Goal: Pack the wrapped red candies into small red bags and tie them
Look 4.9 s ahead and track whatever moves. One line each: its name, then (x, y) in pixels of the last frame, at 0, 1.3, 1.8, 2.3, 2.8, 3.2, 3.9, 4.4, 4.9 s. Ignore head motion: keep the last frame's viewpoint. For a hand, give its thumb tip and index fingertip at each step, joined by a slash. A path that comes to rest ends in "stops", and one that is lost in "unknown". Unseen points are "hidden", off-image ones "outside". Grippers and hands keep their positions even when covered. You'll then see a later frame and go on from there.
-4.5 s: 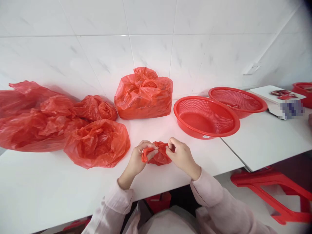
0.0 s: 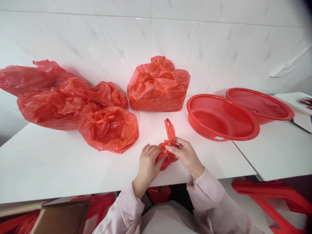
small red plastic bag of candies: (166, 155) (171, 149) (164, 146) (175, 152) (170, 164) (169, 164) (173, 159) (172, 158) (172, 155)
left hand: (165, 155)/(165, 152) (151, 141)/(152, 143) (146, 136)/(146, 144) (175, 160)/(174, 164) (153, 173)/(159, 147) (156, 180)/(154, 175) (162, 176)/(161, 165) (162, 175)/(162, 163) (145, 147)/(145, 135)
right hand: (167, 145)/(168, 145) (194, 135)/(195, 138) (172, 139)/(170, 130) (180, 157)/(179, 159) (189, 172)/(179, 146) (175, 159)/(173, 149) (184, 151)/(183, 143) (171, 156)/(167, 150) (203, 154)/(208, 157)

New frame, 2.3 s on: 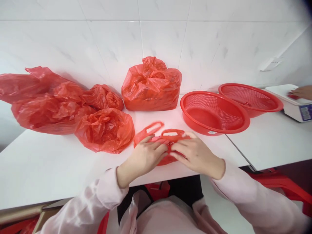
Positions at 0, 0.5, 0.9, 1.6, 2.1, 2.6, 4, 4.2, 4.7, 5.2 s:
small red plastic bag of candies: (167, 148) (165, 160) (164, 161) (169, 156) (167, 154) (166, 151) (160, 167) (156, 164) (158, 155) (161, 157)
left hand: (167, 156)/(167, 159) (149, 170)/(153, 145) (152, 177)/(150, 173) (158, 173)/(157, 162) (157, 172)/(157, 160) (139, 145)/(138, 134) (172, 134)/(170, 141) (162, 122)/(157, 135) (165, 137)/(166, 140) (152, 134)/(160, 128)
right hand: (172, 152)/(172, 154) (183, 167)/(173, 143) (171, 155)/(168, 146) (178, 147)/(177, 140) (166, 153)/(162, 147) (196, 149)/(202, 152) (157, 129)/(152, 125) (162, 136)/(161, 127) (167, 120)/(162, 126) (161, 132)/(157, 137)

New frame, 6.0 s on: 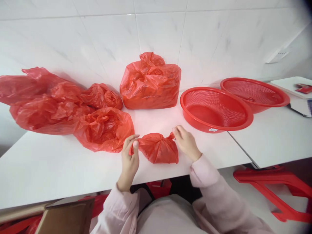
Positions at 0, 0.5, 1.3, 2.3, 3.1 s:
small red plastic bag of candies: (159, 149) (160, 156) (158, 154) (161, 163) (159, 163)
left hand: (136, 142)/(142, 141) (147, 143)/(147, 151) (132, 153)/(132, 162) (158, 144)/(160, 151) (158, 153)/(157, 150)
right hand: (173, 130)/(173, 135) (167, 140)/(167, 143) (180, 137)/(185, 144) (156, 137)/(154, 134) (161, 147)/(156, 146)

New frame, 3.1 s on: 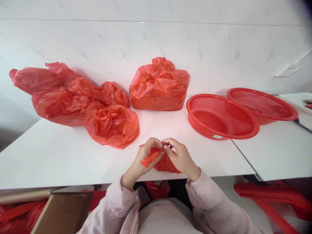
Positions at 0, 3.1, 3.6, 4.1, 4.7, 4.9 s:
small red plastic bag of candies: hidden hidden hidden (137, 156) (161, 150) (162, 147)
right hand: (166, 146)/(161, 146) (155, 171)/(160, 171) (155, 171)/(159, 171) (143, 164)/(143, 150) (175, 145)/(170, 135) (173, 145)/(170, 145)

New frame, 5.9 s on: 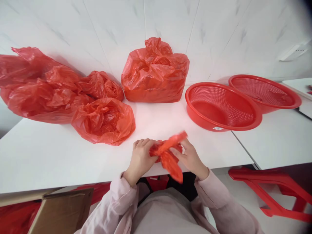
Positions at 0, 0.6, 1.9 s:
small red plastic bag of candies: (166, 153) (166, 140) (160, 156)
left hand: (153, 151)/(158, 147) (150, 151)/(153, 141) (116, 157)/(124, 145)
right hand: (173, 145)/(172, 141) (174, 144)/(178, 131) (178, 161)/(168, 141)

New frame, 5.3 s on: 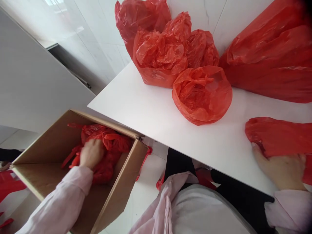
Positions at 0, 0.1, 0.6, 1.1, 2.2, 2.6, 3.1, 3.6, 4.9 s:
small red plastic bag of candies: hidden hidden (289, 140) outside outside stops
small red plastic bag of candies: hidden hidden hidden (126, 151) (265, 161) (283, 165) (271, 156) (311, 157) outside

